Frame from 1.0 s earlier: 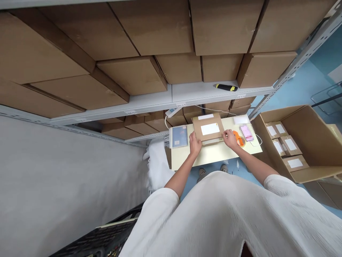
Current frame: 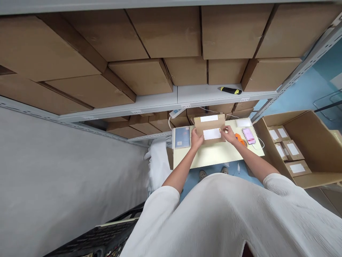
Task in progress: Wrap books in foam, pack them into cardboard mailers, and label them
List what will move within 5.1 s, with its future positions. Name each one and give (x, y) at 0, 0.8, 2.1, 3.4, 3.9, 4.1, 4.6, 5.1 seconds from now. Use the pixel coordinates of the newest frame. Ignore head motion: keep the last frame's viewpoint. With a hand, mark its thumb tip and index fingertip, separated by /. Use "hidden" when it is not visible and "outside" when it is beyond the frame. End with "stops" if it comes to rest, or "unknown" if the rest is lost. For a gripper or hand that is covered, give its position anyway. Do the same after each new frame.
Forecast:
blue wrapped book: (182, 137) (182, 137) (182, 137) (184, 138) (185, 138) (185, 137) (174, 135) (201, 127)
left hand: (202, 135)/(197, 129) (200, 133)/(202, 131) (200, 146)/(202, 140) (180, 142)/(174, 139) (182, 140)/(176, 139) (183, 140)/(176, 137) (168, 139)/(161, 135) (191, 128)/(192, 122)
right hand: (221, 131)/(224, 129) (227, 129)/(225, 127) (217, 143)/(214, 126) (218, 145)/(215, 124) (218, 145)/(215, 125) (218, 144)/(215, 125) (218, 144)/(214, 125) (220, 142)/(222, 124)

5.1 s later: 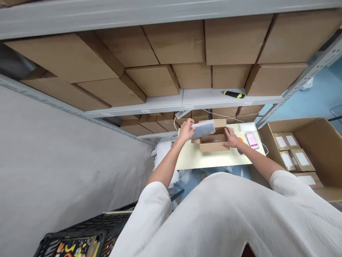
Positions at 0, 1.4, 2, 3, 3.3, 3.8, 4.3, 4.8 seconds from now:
blue wrapped book: (203, 129) (214, 134) (214, 134) (214, 134) (214, 134) hidden hidden hidden
left hand: (193, 129)/(194, 123) (195, 137)/(191, 129) (205, 153)/(206, 136) (204, 139)/(200, 128) (204, 140)/(200, 129) (205, 140)/(206, 130) (208, 142)/(209, 134) (208, 142)/(208, 135)
right hand: (221, 145)/(224, 127) (226, 136)/(231, 125) (224, 134)/(224, 128) (219, 135)/(219, 120) (218, 136)/(217, 119) (221, 138)/(220, 131) (228, 142)/(228, 135) (237, 147)/(238, 146)

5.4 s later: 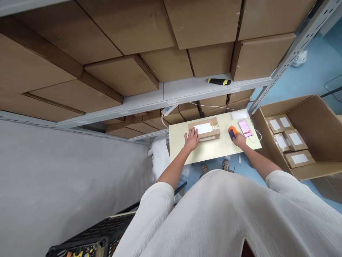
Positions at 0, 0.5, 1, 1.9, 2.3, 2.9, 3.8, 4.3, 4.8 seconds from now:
orange and blue tape dispenser: (233, 133) (209, 122) (207, 123) (204, 125) (204, 127) (195, 126) (177, 131) stops
left hand: (198, 137)/(198, 129) (198, 136)/(199, 128) (199, 137)/(199, 128) (200, 121)/(198, 121) (202, 125)/(196, 121) (186, 126)/(180, 121) (186, 131)/(180, 128) (193, 131)/(189, 129) (189, 132)/(188, 125)
right hand: (234, 138)/(234, 137) (226, 116)/(225, 118) unknown

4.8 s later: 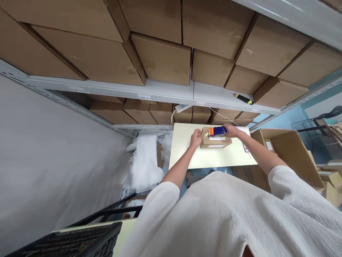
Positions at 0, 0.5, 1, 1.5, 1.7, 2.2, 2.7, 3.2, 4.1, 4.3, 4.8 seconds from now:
orange and blue tape dispenser: (217, 131) (217, 132) (242, 133) (242, 136) (237, 137) (231, 136) (233, 140) (237, 113) (218, 93) stops
left hand: (202, 136)/(202, 130) (209, 141)/(208, 127) (206, 141)/(207, 129) (207, 142)/(207, 129) (208, 143)/(207, 130) (208, 142)/(208, 131) (208, 143)/(208, 132) (207, 141)/(209, 132) (206, 142)/(211, 133) (213, 141)/(219, 134) (239, 142)/(242, 138)
right hand: (223, 135)/(222, 130) (224, 137)/(223, 131) (249, 138)/(247, 133) (248, 140)/(245, 136) (244, 142)/(241, 137) (234, 141)/(232, 134) (233, 146)/(235, 140) (242, 117)/(240, 115) (231, 107)/(229, 102) (241, 120)/(238, 117) (246, 140)/(245, 135)

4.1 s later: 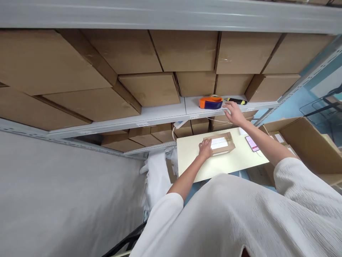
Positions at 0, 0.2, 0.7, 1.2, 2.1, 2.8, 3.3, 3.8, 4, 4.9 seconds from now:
white shipping label: (243, 131) (243, 131) (243, 131) (243, 131) (241, 130) (243, 130) (242, 130) (243, 130) (243, 129) (232, 128)
left hand: (210, 150)/(212, 140) (216, 148)/(221, 139) (244, 142)/(246, 138) (244, 142)/(243, 138) (242, 130)/(237, 127) (242, 130)/(241, 129) (246, 129)/(244, 130) (246, 129)/(245, 130) (240, 130)/(241, 130) (235, 127)/(228, 121)
right hand: (225, 111)/(221, 107) (239, 121)/(235, 119) (251, 138)/(249, 133) (247, 141)/(243, 132) (248, 136)/(245, 131) (250, 132)/(248, 130) (247, 129)/(246, 127) (249, 128)/(248, 128) (252, 130)/(249, 130) (243, 133)/(241, 127)

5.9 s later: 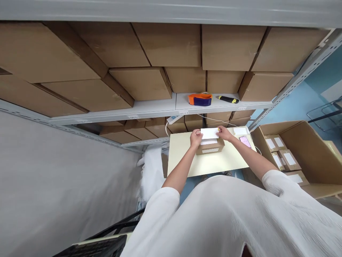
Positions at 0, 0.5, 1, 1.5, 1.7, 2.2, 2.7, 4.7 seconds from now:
small cardboard mailer box: (210, 144) (210, 144) (209, 143) (208, 141) (208, 142) (208, 141) (218, 141) (266, 147)
white shipping label: (209, 133) (208, 138) (208, 139) (207, 139) (207, 139) (208, 140) (219, 139) (268, 145)
left hand: (203, 134)/(201, 130) (201, 139)/(197, 132) (200, 141)/(199, 133) (205, 145)/(206, 138) (206, 147)/(205, 138) (204, 144)/(196, 137) (214, 143)/(208, 134) (265, 141)/(266, 138)
right hand: (217, 134)/(216, 130) (215, 137)/(216, 132) (216, 138)/(215, 132) (209, 146)/(208, 138) (209, 147)/(210, 137) (216, 144)/(220, 136) (225, 146)/(231, 136) (275, 155)/(280, 154)

